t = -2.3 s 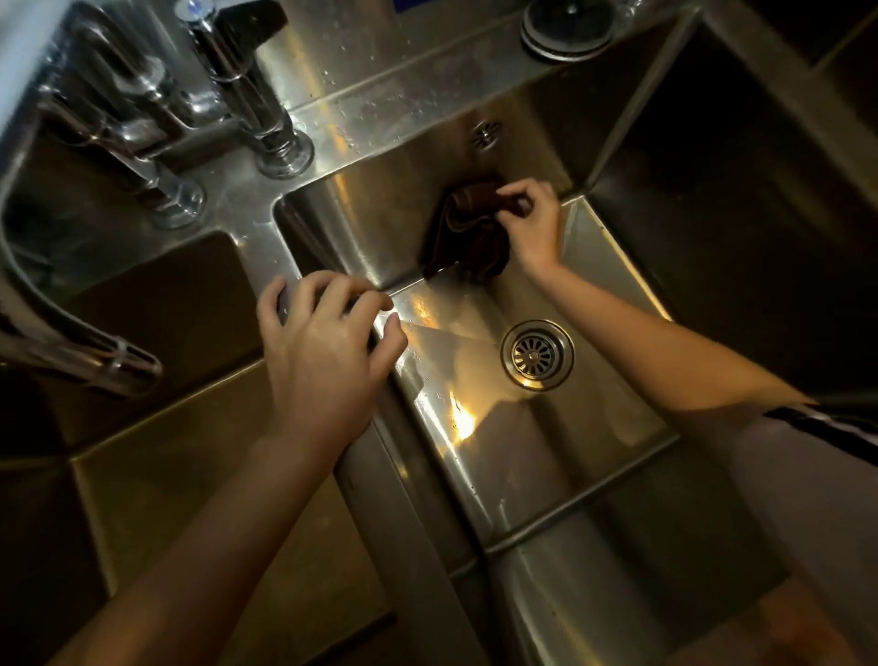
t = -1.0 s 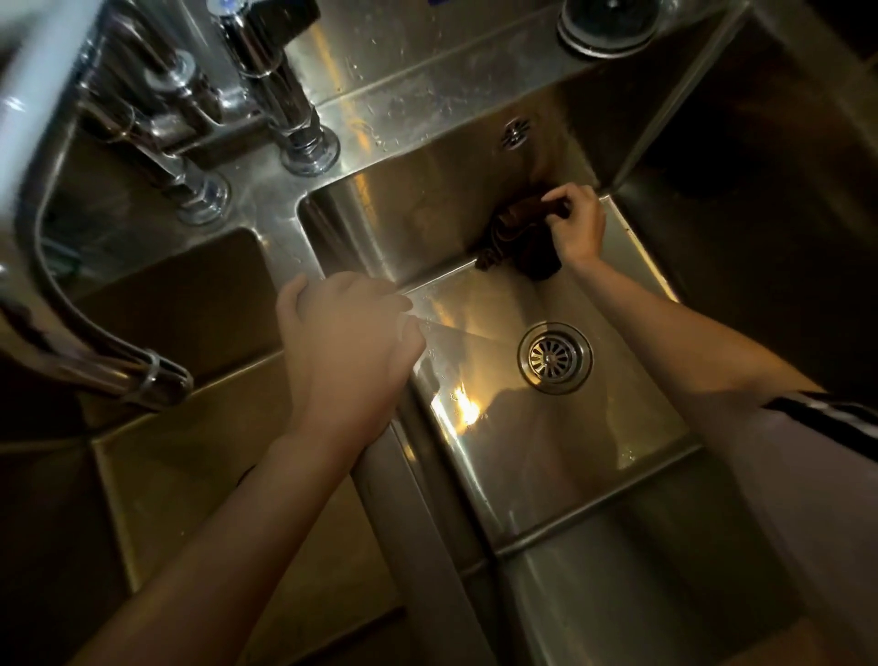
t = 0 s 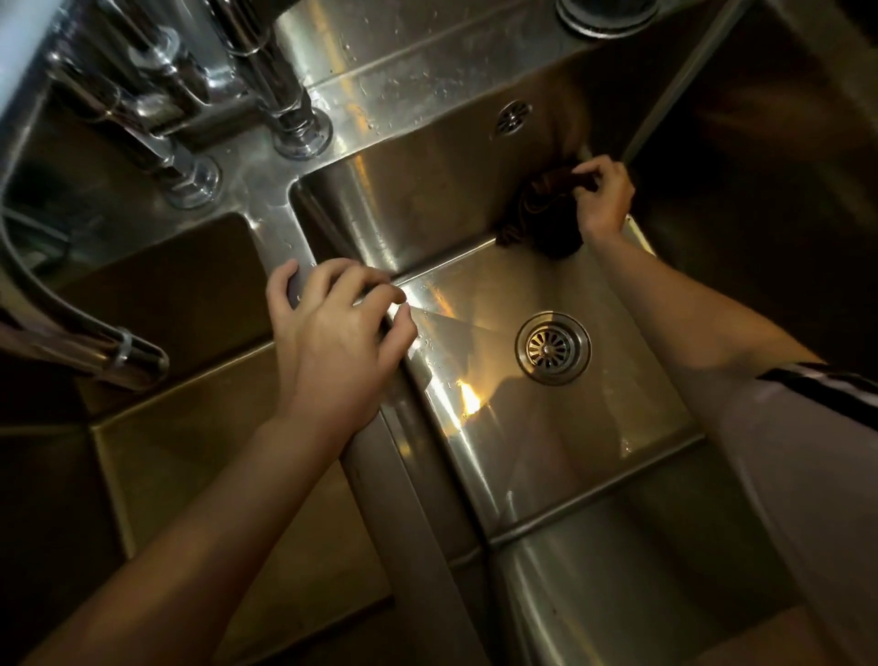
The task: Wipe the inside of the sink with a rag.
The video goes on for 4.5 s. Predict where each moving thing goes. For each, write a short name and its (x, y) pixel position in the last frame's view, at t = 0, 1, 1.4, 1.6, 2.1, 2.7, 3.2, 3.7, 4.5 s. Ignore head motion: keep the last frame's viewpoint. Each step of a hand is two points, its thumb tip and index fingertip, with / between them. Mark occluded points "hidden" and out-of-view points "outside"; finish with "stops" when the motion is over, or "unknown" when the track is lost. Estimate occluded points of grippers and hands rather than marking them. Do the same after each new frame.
dark brown rag: (547, 213) (570, 200) (622, 108) (640, 92) (588, 191) (653, 85) (591, 199) (597, 186) (699, 54)
left hand: (396, 303)/(394, 307) (405, 307)/(399, 311) (406, 307)/(397, 312) (405, 306)/(396, 312) (402, 306)/(389, 311) (405, 308)/(394, 316) (421, 311)/(393, 307) (438, 245)/(423, 254) (437, 269)/(425, 282)
right hand: (583, 196)/(577, 177) (616, 191)/(608, 170) (678, 108)/(680, 73) (703, 85)/(708, 47) (623, 180)/(618, 159) (710, 86)/(733, 48) (597, 203)/(624, 195) (601, 164)/(642, 191) (733, 23)/(752, 66)

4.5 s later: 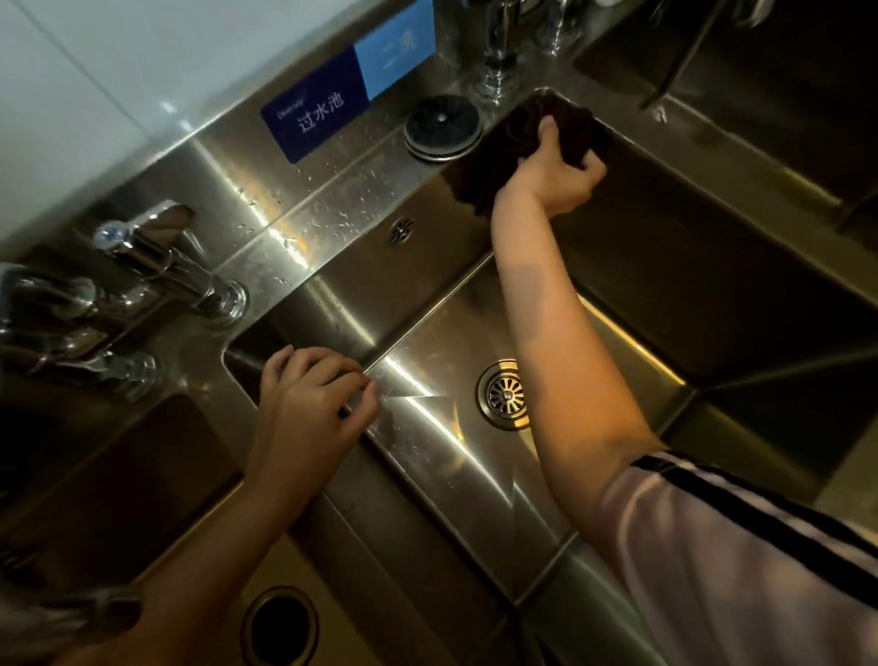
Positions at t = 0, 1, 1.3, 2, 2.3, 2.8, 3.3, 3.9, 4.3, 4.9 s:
dark brown rag: (528, 147) (544, 221) (554, 172) (548, 252) (618, 184) (564, 293) (638, 248) (572, 290) (625, 275) (619, 299)
left hand: (371, 387)/(367, 396) (371, 389)/(369, 387) (374, 393)/(374, 369) (376, 393)/(378, 350) (378, 393)/(381, 358) (377, 391)/(374, 363) (378, 391)/(371, 370) (369, 383)/(369, 375) (374, 387)/(370, 375) (378, 393)/(374, 382)
right hand: (541, 124)/(570, 145) (544, 206)/(567, 217) (565, 152)/(598, 168) (566, 230)/(590, 241) (625, 172)/(654, 187) (575, 278)/(598, 292) (652, 230)/(684, 248) (585, 275)/(607, 288) (648, 264)/(671, 279) (635, 281)/(665, 298)

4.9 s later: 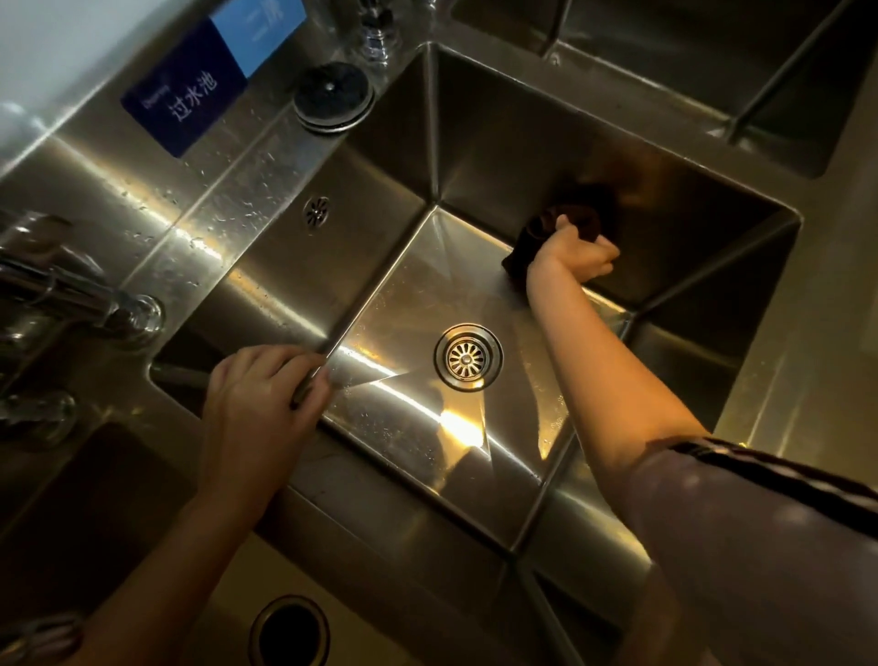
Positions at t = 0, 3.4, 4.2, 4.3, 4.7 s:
dark brown rag: (546, 240) hidden hidden (563, 283) (450, 236)
left hand: (322, 373)/(318, 366) (328, 378)/(320, 386) (327, 374)/(320, 384) (329, 373)/(319, 384) (319, 361)/(315, 377)

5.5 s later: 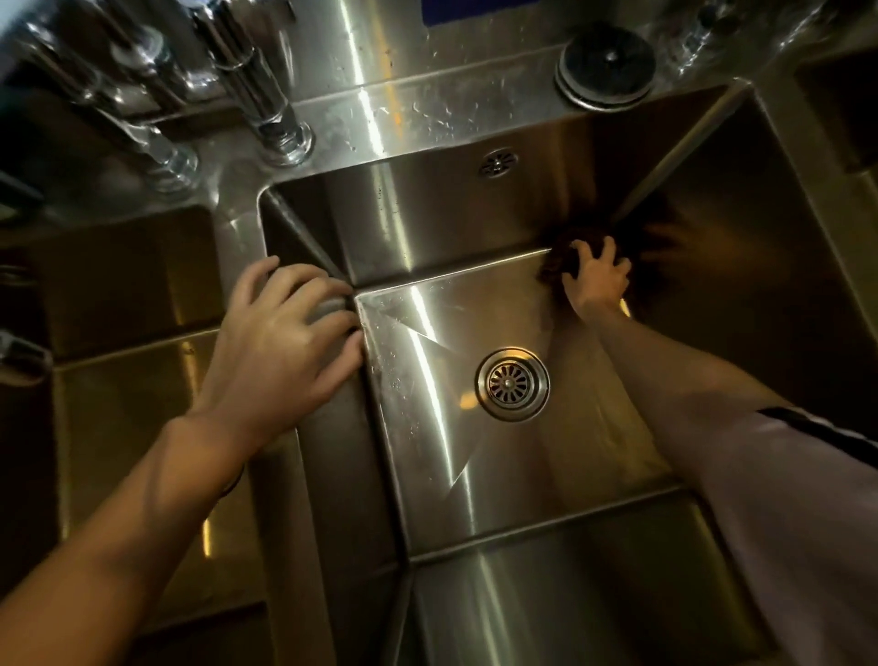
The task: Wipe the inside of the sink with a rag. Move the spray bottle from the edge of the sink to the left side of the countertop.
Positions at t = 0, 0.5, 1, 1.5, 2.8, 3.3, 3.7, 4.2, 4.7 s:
dark brown rag: (573, 261) (452, 295) (375, 328) (414, 473) (618, 445) (555, 387) (465, 325) (519, 382) (794, 457)
left hand: (357, 328)/(347, 323) (353, 321)/(354, 315) (350, 319)/(353, 313) (352, 320)/(356, 314) (393, 495)/(390, 462) (398, 494)/(395, 459) (394, 492)/(391, 464) (401, 523)/(398, 468) (526, 600)/(474, 504)
right hand: (566, 278)/(576, 250) (451, 311)/(449, 278) (381, 351)/(371, 318) (418, 501)/(408, 460) (641, 437)/(637, 435) (573, 379)/(549, 363) (493, 327)/(469, 308) (551, 385)/(535, 350) (814, 457)/(871, 408)

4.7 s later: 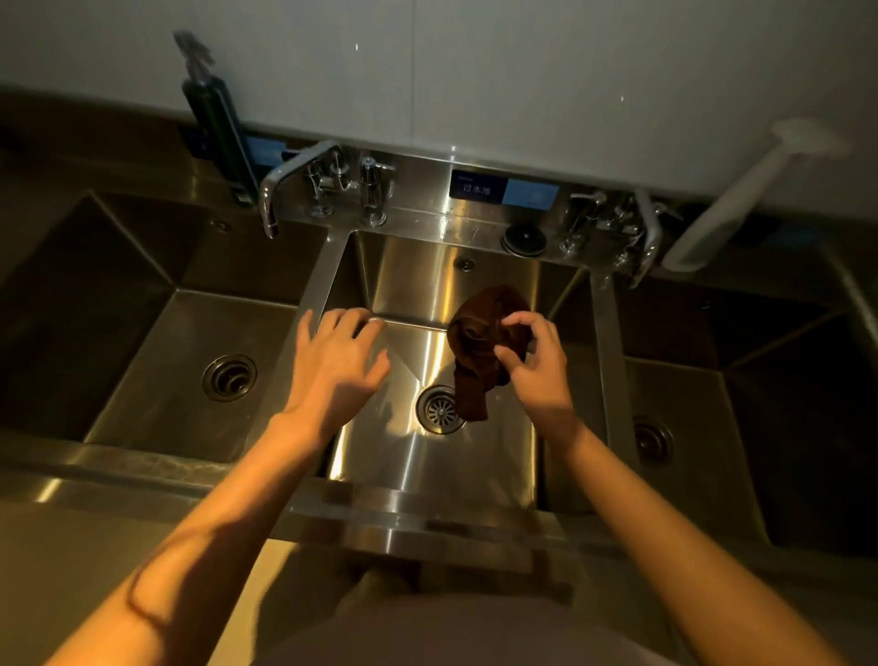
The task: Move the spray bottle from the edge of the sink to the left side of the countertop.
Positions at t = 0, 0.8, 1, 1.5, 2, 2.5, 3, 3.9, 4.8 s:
dark brown rag: (484, 343) (530, 368) (550, 409) (784, 613) outside outside outside (812, 300) (840, 327)
white spray bottle: (741, 203) (741, 203) (741, 203) (741, 203) (741, 203) (741, 203) (741, 203) (741, 203) (704, 200)
left hand: (382, 349)/(379, 320) (408, 327)/(413, 285) (423, 345)/(434, 301) (622, 462)/(634, 407) (858, 563)/(849, 496) (831, 443)/(822, 392) (770, 357)/(758, 316) (750, 251)/(724, 195) (756, 210)/(728, 174)
right hand: (496, 353)/(501, 324) (546, 378)/(566, 344) (564, 427)/(590, 395) (806, 630)/(865, 620) outside outside outside (813, 308)/(833, 283) (845, 335)/(863, 312)

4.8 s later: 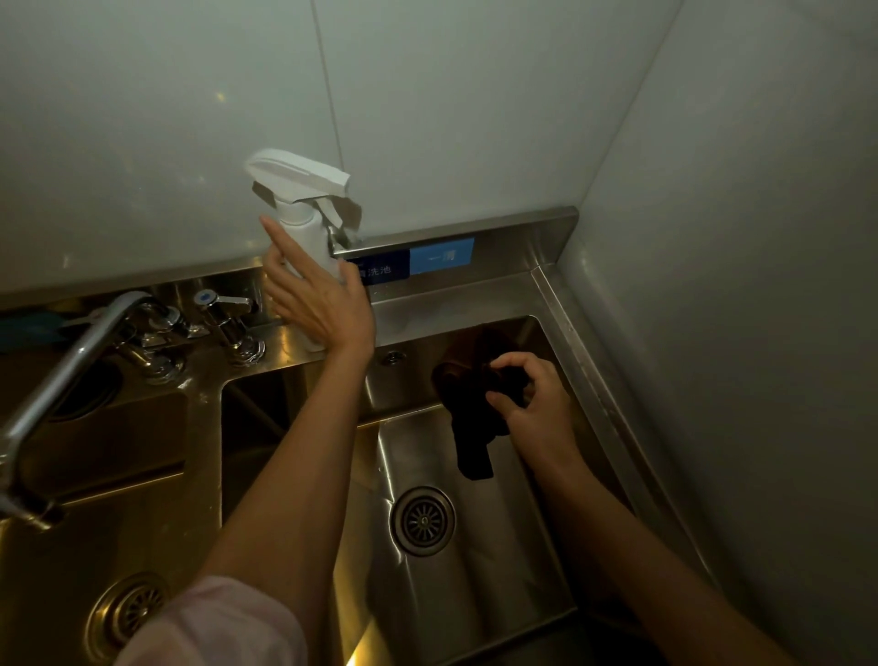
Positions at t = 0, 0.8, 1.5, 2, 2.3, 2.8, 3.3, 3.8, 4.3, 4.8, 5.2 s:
dark brown rag: (475, 391) (456, 533) outside outside hidden hidden hidden hidden hidden hidden hidden
white spray bottle: (307, 247) (267, 418) outside hidden hidden hidden hidden hidden hidden hidden hidden
left hand: (340, 258)/(258, 230) (316, 439)/(196, 376) outside unknown
right hand: (489, 396)/(489, 366) (479, 543)/(488, 514) outside outside unknown

